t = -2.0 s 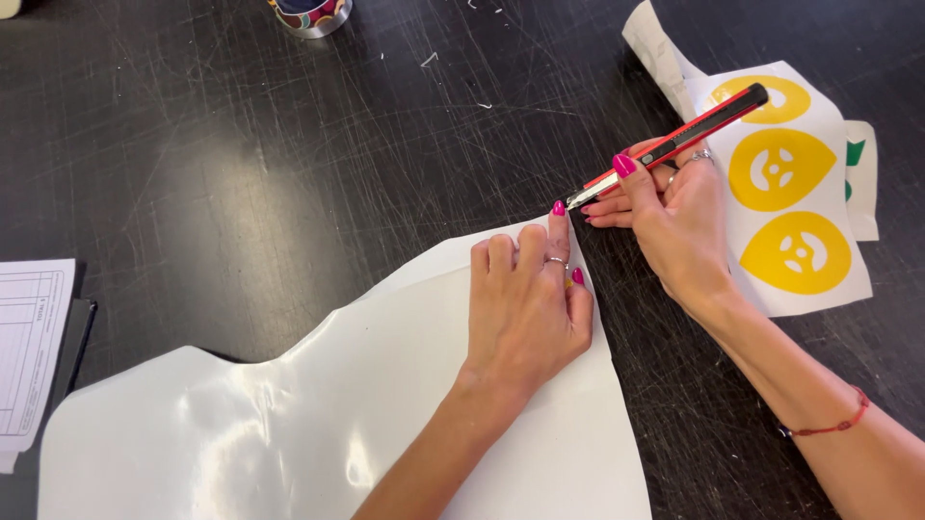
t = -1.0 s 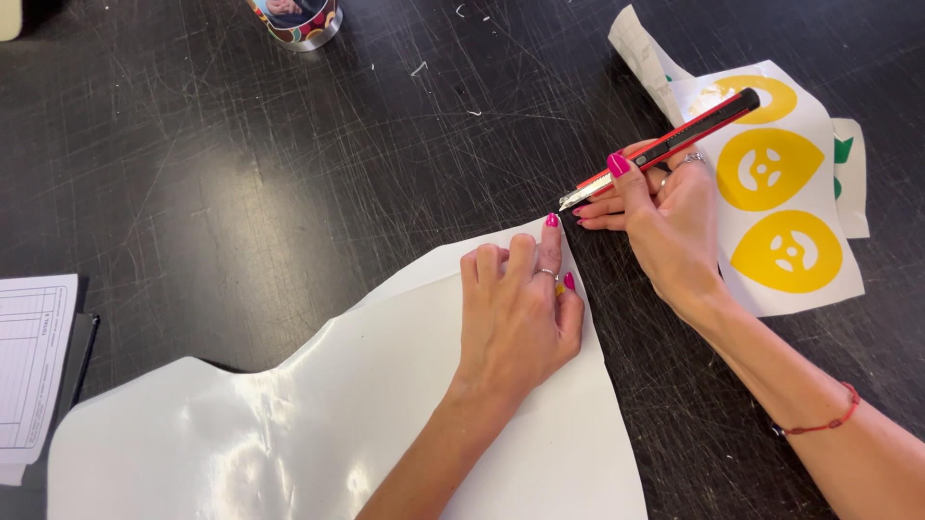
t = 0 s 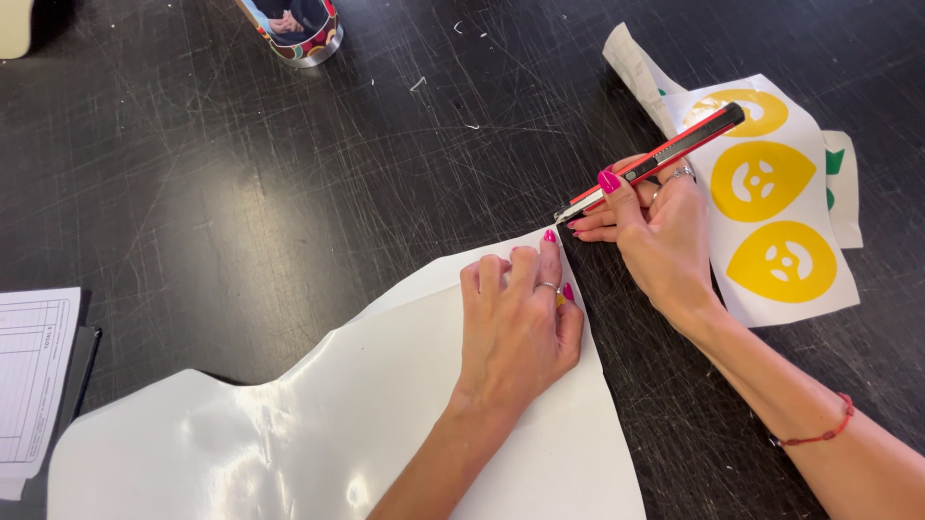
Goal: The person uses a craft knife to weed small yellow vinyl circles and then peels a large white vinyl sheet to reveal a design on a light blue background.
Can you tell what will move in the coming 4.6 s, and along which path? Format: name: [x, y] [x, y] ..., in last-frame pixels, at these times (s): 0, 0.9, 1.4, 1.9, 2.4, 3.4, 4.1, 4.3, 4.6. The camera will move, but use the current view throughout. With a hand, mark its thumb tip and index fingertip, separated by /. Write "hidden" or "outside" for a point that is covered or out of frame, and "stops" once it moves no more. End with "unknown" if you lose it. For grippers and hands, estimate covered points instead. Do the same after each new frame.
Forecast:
red and black craft knife: [652, 162] [648, 165] [649, 165] [646, 168] [650, 172] [615, 214] stops
large white vinyl sheet with light blue backing: [347, 438] [347, 438] [347, 438] [347, 438] [346, 442] outside outside outside outside
left hand: [561, 299]/[549, 238] [564, 300]/[552, 240] [562, 299]/[553, 236] [557, 299]/[547, 235] [546, 289]/[544, 238] [529, 331]/[506, 319] [444, 349]/[435, 315] [442, 346]/[460, 332] [468, 355]/[461, 330]
right hand: [614, 176]/[620, 170] [614, 183]/[616, 182] [615, 183]/[618, 180] [611, 183]/[613, 182] [619, 177]/[615, 181] [533, 302]/[567, 328] [529, 263]/[565, 284] [530, 281]/[562, 253] [546, 288]/[546, 240]

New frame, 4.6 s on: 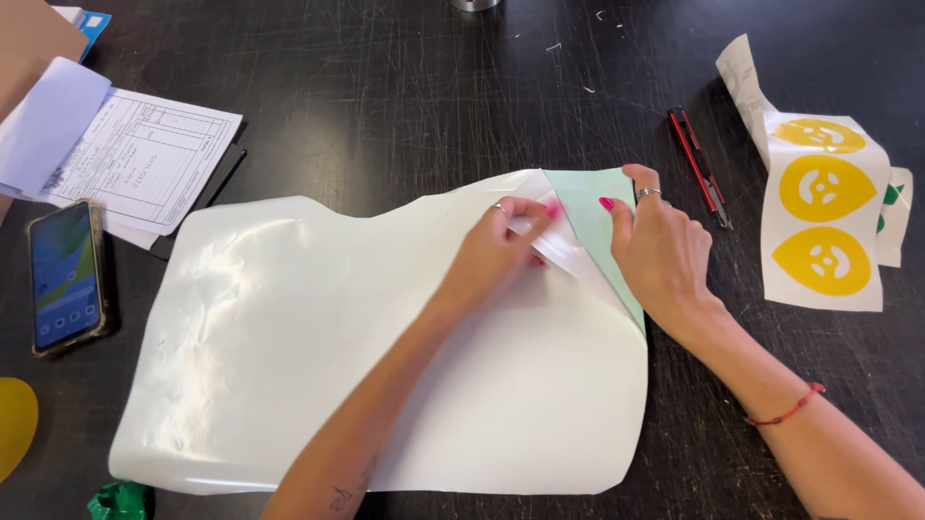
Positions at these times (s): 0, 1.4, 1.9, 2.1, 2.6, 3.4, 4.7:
large white vinyl sheet with light blue backing: [393, 347] [384, 339] [394, 331] [395, 330] [392, 335] [401, 328] [397, 328]
left hand: [558, 214]/[546, 213] [560, 256]/[543, 214] [541, 284]/[511, 164] [524, 278]/[493, 162] [522, 268]/[526, 247] [517, 356]/[542, 346] [567, 419]/[565, 348]
right hand: [621, 207]/[633, 171] [614, 326]/[599, 309] [633, 339]/[600, 305] [631, 340]/[598, 306] [591, 391]/[575, 361] [587, 391]/[565, 359] [605, 421]/[596, 385]

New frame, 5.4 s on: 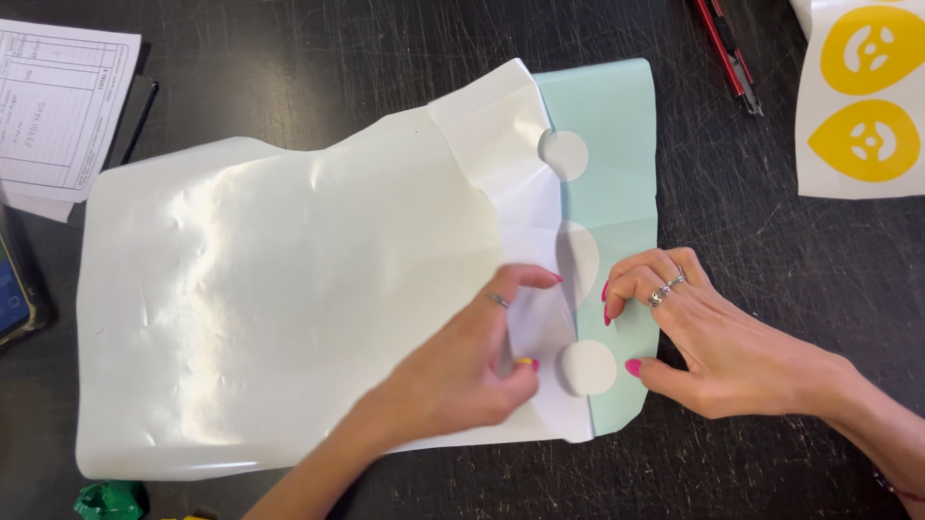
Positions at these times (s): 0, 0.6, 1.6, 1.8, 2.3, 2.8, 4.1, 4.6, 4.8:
large white vinyl sheet with light blue backing: [379, 286] [376, 286] [378, 284] [375, 283] [372, 286] [376, 284] [378, 296] [371, 301] [341, 303]
left hand: [529, 370]/[555, 290] [573, 382]/[534, 289] [484, 413]/[512, 289] [469, 389]/[512, 283] [455, 386]/[489, 268] [476, 402]/[504, 273] [391, 367]/[464, 270] [418, 391]/[468, 276] [402, 388]/[441, 275]
right hand: [644, 361]/[620, 325] [581, 374]/[598, 324] [587, 376]/[577, 347] [579, 379]/[575, 377] [591, 394]/[544, 391] [573, 383]/[544, 376] [606, 389]/[564, 383] [573, 272]/[537, 216] [559, 239]/[534, 214]

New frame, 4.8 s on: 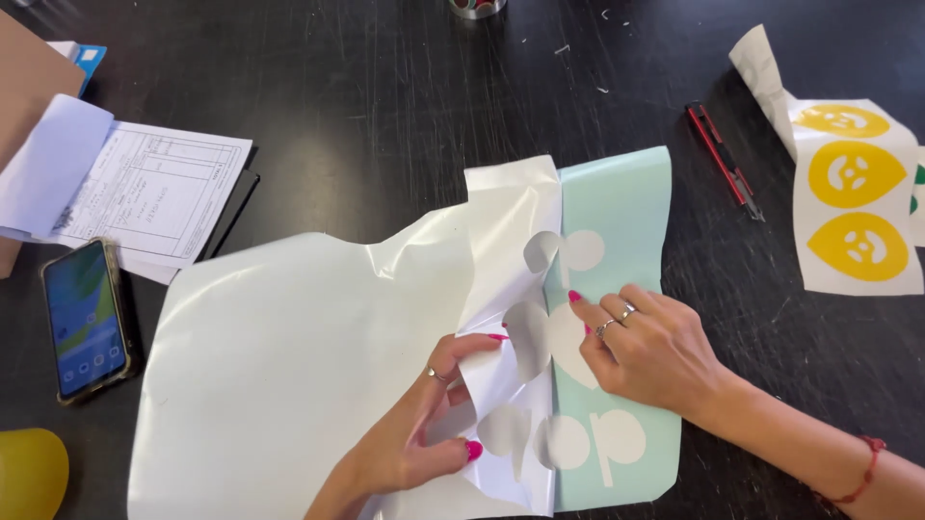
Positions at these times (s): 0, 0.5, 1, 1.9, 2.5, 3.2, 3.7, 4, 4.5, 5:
large white vinyl sheet with light blue backing: [412, 368] [425, 361] [432, 352] [440, 364] [443, 361] [444, 365] [441, 373] [439, 369] stops
left hand: [469, 447]/[503, 349] [469, 435]/[505, 343] [469, 420]/[505, 331] [476, 432]/[518, 341] [477, 444]/[510, 349] [479, 472]/[501, 369] [512, 396]/[505, 369] [501, 490]/[503, 388] [532, 483]/[515, 408] [541, 480]/[518, 417]
right hand: [596, 321]/[574, 298] [605, 274]/[587, 264] [596, 250]/[575, 249] [587, 253]/[579, 269] [618, 250]/[579, 254] [606, 264]/[575, 213] [585, 279]/[546, 257] [595, 301]/[552, 298] [590, 303]/[544, 284] [582, 299]/[568, 276]

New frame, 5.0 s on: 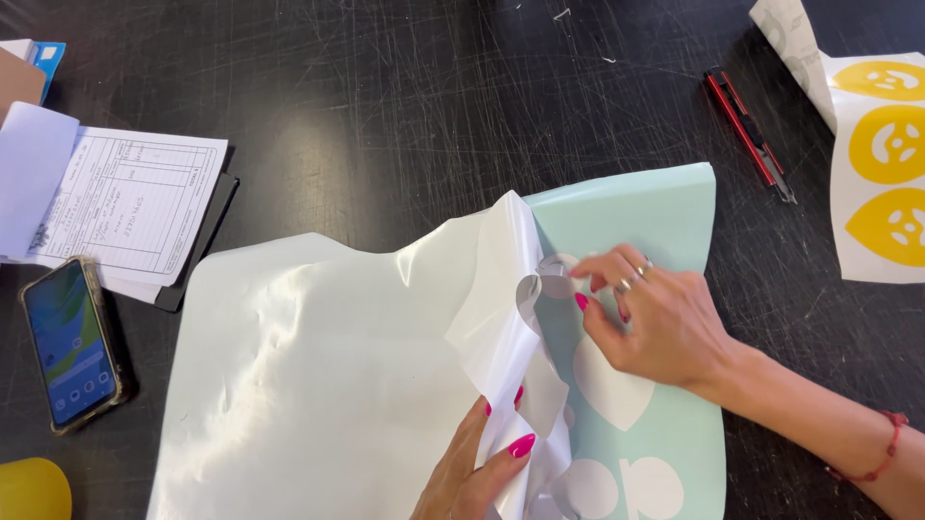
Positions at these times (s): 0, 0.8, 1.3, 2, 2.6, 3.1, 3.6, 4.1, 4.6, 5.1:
large white vinyl sheet with light blue backing: [441, 383] [443, 383] [441, 394] [450, 385] [446, 412] [434, 393] [424, 390] [416, 389] [416, 386] [436, 388]
left hand: [554, 518]/[526, 444] [526, 484]/[521, 417] [533, 507]/[529, 453] [485, 432]/[469, 374] outside/[453, 419] outside/[455, 418] outside/[457, 418] outside/[452, 415] outside/[441, 413] outside/[445, 407]
right hand: [592, 302]/[576, 278] [560, 281]/[560, 267] [564, 283]/[566, 280] [577, 284]/[554, 265] [608, 417]/[580, 374] [583, 397]/[551, 385] [582, 403]/[533, 384] [597, 363]/[557, 372] [593, 423]/[557, 389] [589, 431]/[552, 390]

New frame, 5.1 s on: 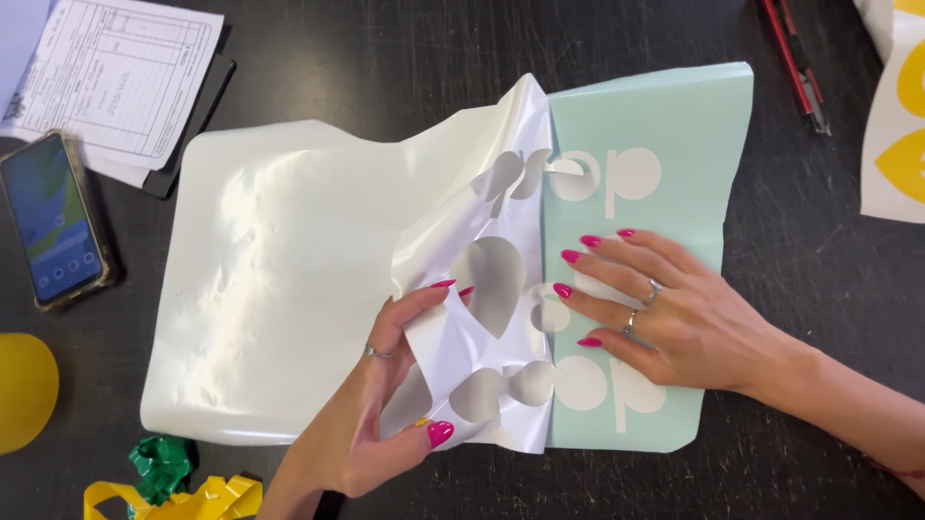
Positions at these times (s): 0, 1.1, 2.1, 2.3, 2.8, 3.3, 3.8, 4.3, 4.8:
large white vinyl sheet with light blue backing: [441, 277] [450, 289] [447, 297] [453, 297] [461, 294] [464, 297] [458, 295] [457, 290] [457, 277]
left hand: [429, 417]/[452, 287] [432, 333]/[437, 314] [457, 439]/[522, 316] [489, 326]/[466, 176] [435, 427]/[505, 388] [484, 467]/[509, 364] [472, 445]/[501, 375] [466, 385]/[498, 343] [466, 389]/[462, 345]
right hand: [590, 340]/[557, 296] [620, 209]/[569, 194] [559, 165]/[534, 142] [549, 174]/[540, 148] [560, 181]/[521, 139] [560, 193]/[524, 135] [543, 210]/[538, 163] [549, 178]/[542, 172] [553, 146]/[560, 186]

